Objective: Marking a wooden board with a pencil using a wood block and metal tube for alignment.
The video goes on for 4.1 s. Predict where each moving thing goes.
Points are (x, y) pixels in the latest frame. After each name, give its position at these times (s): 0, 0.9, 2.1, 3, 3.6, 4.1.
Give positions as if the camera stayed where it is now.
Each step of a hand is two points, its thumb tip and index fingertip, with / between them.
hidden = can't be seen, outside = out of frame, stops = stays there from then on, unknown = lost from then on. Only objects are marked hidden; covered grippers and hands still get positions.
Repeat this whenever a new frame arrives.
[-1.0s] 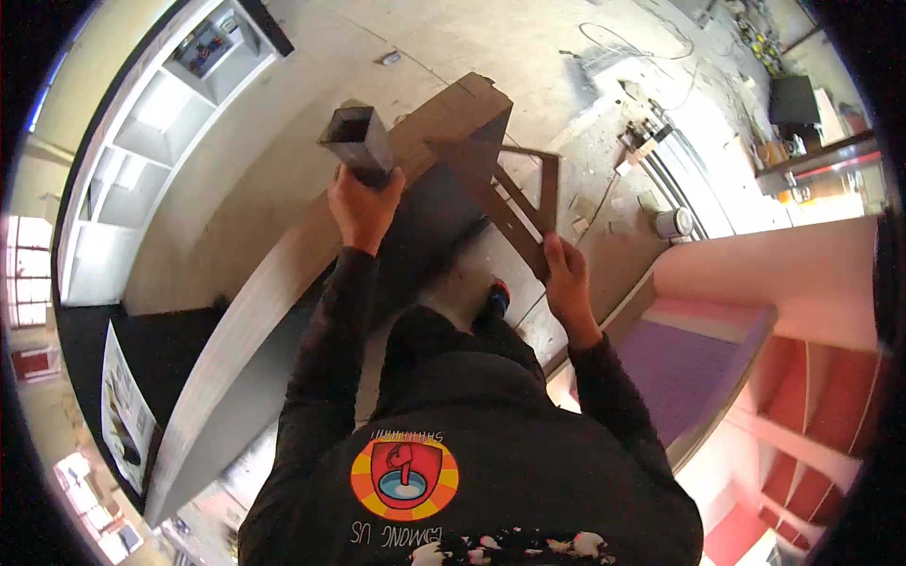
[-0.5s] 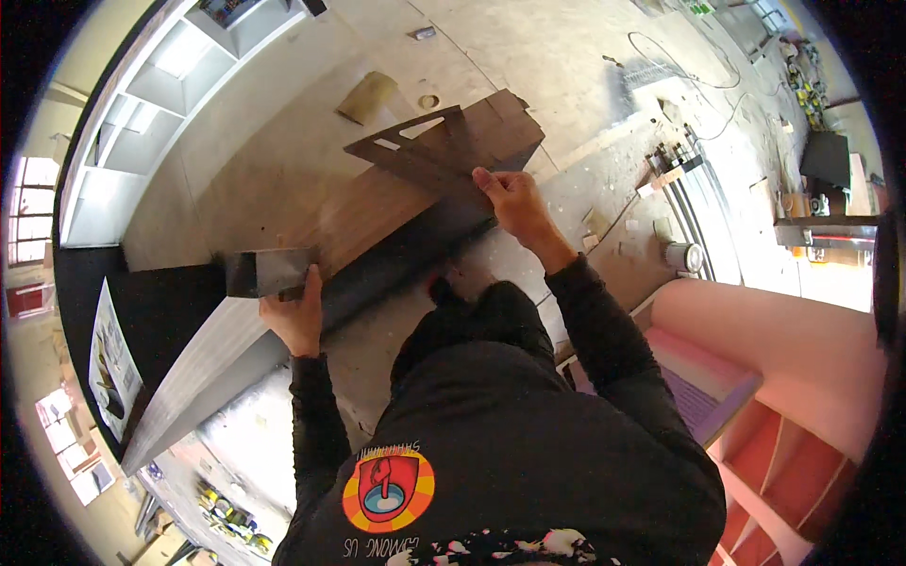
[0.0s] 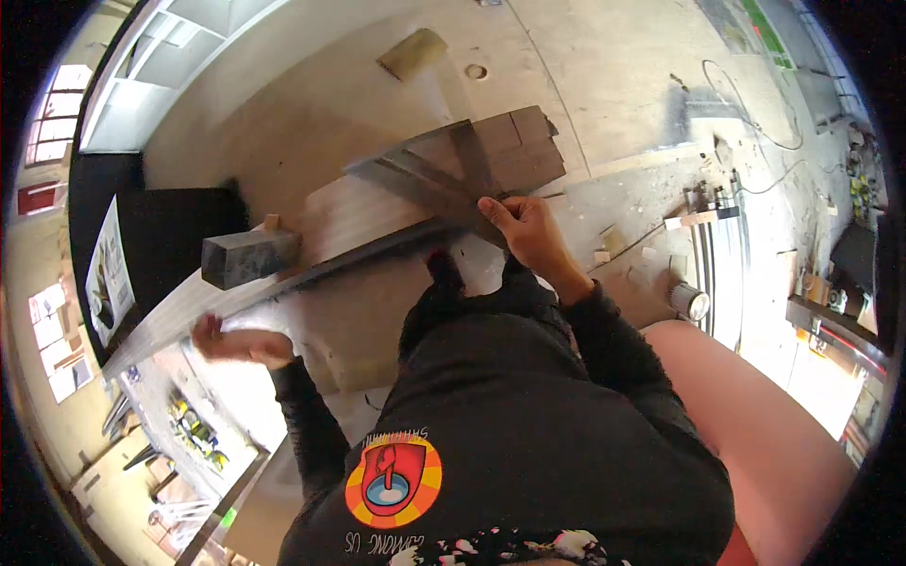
dark triangular carpenter's square: (439, 175) (450, 184) (461, 182) (454, 180) (410, 187) (470, 166)
pencil: hidden hidden (480, 130) (560, 194) (574, 210) (563, 217)
left hand: (268, 326)/(215, 312) (412, 141)/(405, 137) (421, 139)/(418, 138) (406, 142)/(409, 135) (367, 153)/(368, 148) (434, 121)/(431, 117)
right hand: (479, 196)/(496, 229) (542, 253)/(531, 247) (483, 131)/(479, 124) (582, 189)/(574, 183) (580, 208)/(574, 201) (570, 214)/(562, 207)

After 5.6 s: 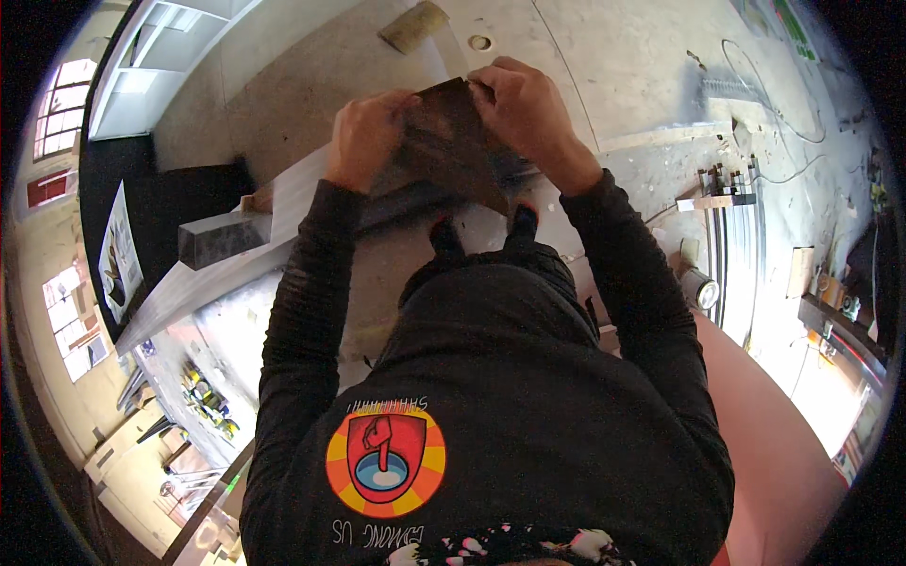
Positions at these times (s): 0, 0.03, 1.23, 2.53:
dark triangular carpenter's square: (450, 139) (449, 139) (448, 137) (471, 216)
left hand: (409, 97)/(410, 94) (410, 97)/(411, 94) (412, 99)/(413, 93) (420, 197)/(427, 185)
right hand: (473, 83)/(474, 77) (473, 84)/(474, 76) (472, 120)/(473, 115) (501, 233)/(491, 227)

